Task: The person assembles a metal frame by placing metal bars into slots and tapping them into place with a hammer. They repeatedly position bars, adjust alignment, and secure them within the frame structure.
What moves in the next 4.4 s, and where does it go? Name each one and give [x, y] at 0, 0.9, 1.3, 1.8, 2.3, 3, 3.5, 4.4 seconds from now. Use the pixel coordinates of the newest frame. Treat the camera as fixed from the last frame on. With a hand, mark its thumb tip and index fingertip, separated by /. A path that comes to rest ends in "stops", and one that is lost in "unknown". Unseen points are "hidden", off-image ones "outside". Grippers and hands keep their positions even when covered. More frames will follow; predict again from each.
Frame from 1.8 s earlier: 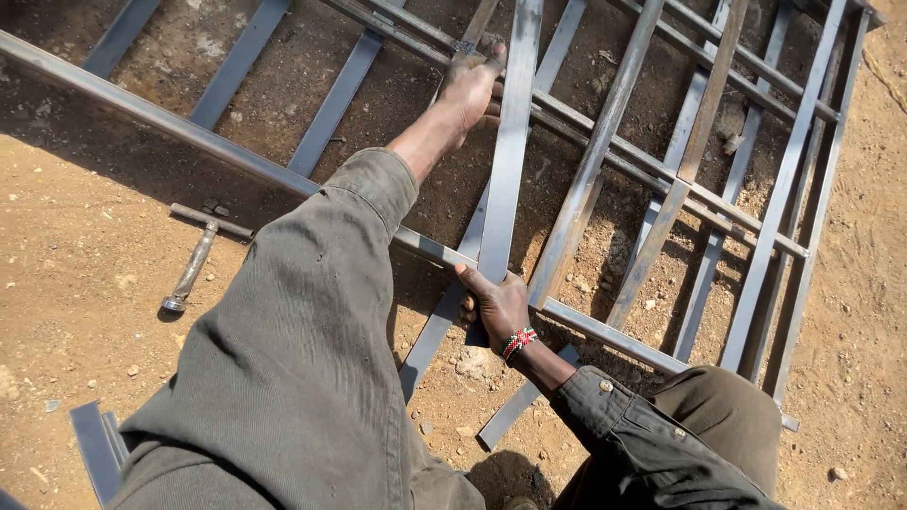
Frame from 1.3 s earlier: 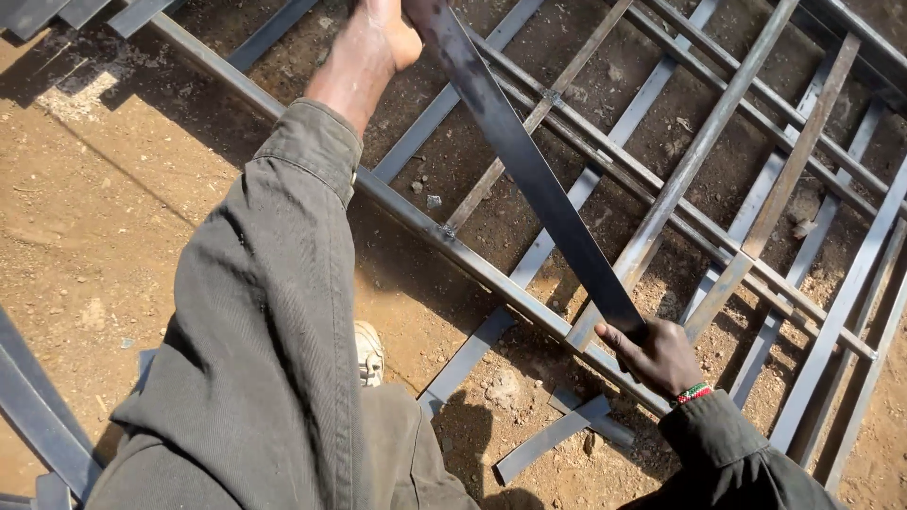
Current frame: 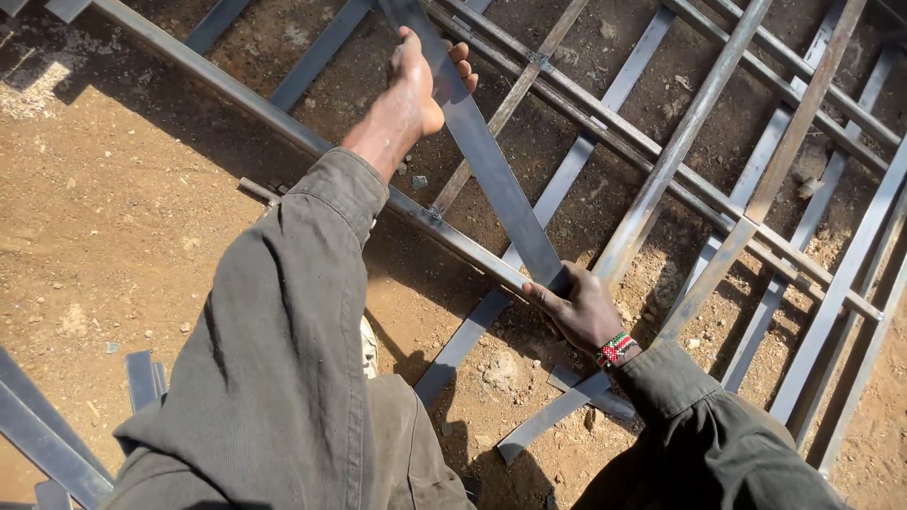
long flat steel bar: [475, 142] [599, 150] [582, 148] [576, 153] [617, 148] [553, 91] [545, 126] [556, 106]
left hand: [396, 29]/[450, 47] [589, 204]/[578, 204] [556, 240]/[535, 220] [523, 247]/[520, 245] [589, 112]/[580, 128] [527, 43]/[576, 76] outside outside
right hand: [528, 291]/[540, 287] [516, 293]/[526, 310] [504, 278]/[518, 299] [499, 280]/[523, 295] [551, 264]/[564, 265] [583, 214]/[620, 229] [607, 237]/[631, 233] [698, 244]/[728, 245]

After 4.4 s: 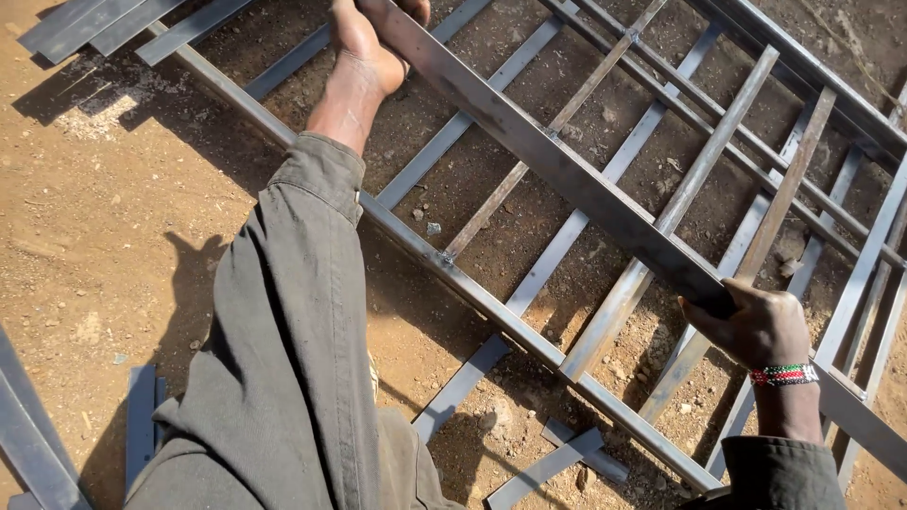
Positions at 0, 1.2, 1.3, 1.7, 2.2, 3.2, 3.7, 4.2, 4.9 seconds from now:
long flat steel bar: [567, 177] [506, 200] [525, 201] [622, 204] [598, 189] [589, 184] [590, 183] [586, 76] [586, 76]
left hand: outside/[407, 2] [501, 54]/[521, 69] [536, 94]/[529, 95] [548, 159]/[536, 169] [537, 273]/[524, 265] [512, 278]/[499, 275] [521, 293]/[503, 277] [487, 214]/[488, 225] [297, 77]/[289, 80]
right hand: [688, 309]/[714, 312] [493, 353]/[508, 359] [496, 347]/[510, 355] [546, 299]/[554, 307] [540, 235]/[548, 239] [534, 268]/[522, 286] [535, 270]/[522, 285] [502, 241]/[509, 232] [377, 234]/[407, 226]

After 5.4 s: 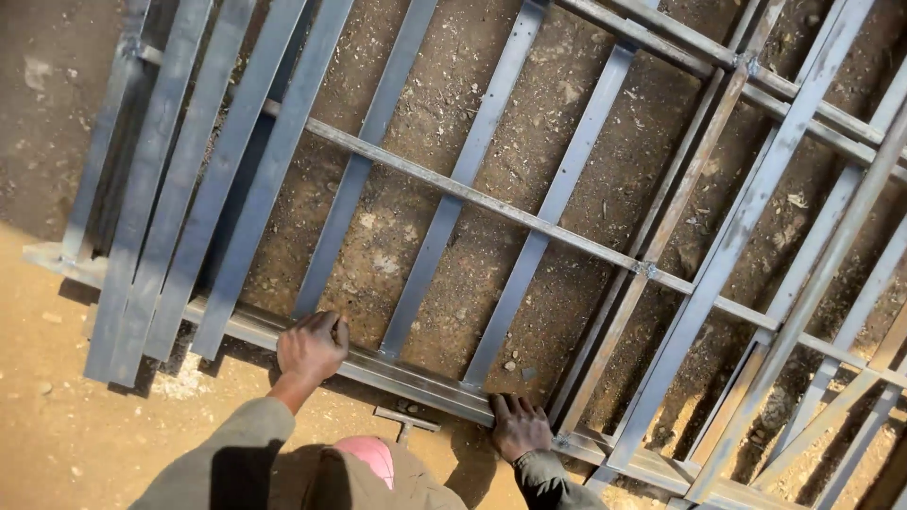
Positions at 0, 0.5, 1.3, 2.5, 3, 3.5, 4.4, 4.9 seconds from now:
long flat steel bar: [281, 153] [281, 153] [229, 205] outside outside outside [336, 477] [344, 485]
left hand: [341, 322]/[338, 317] [334, 310]/[328, 337] [260, 351]/[268, 320] [298, 388]/[343, 430] [175, 431]/[254, 461] [221, 336]/[266, 376] [219, 338]/[289, 391] [280, 349]/[325, 394]
right hand: [495, 426]/[491, 404] [499, 422]/[507, 401] outside unknown

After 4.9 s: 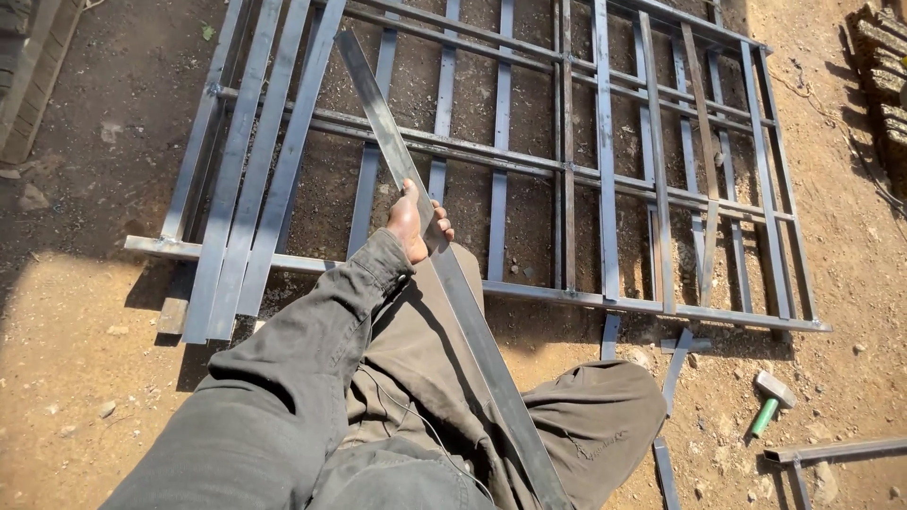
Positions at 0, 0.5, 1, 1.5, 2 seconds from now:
long flat steel bar: [456, 288] [495, 220] [512, 144] [514, 121] [512, 115]
left hand: [402, 180]/[435, 203] [498, 189]/[489, 198] [465, 268]/[450, 260] [473, 259]/[449, 249] [472, 263]/[448, 249]

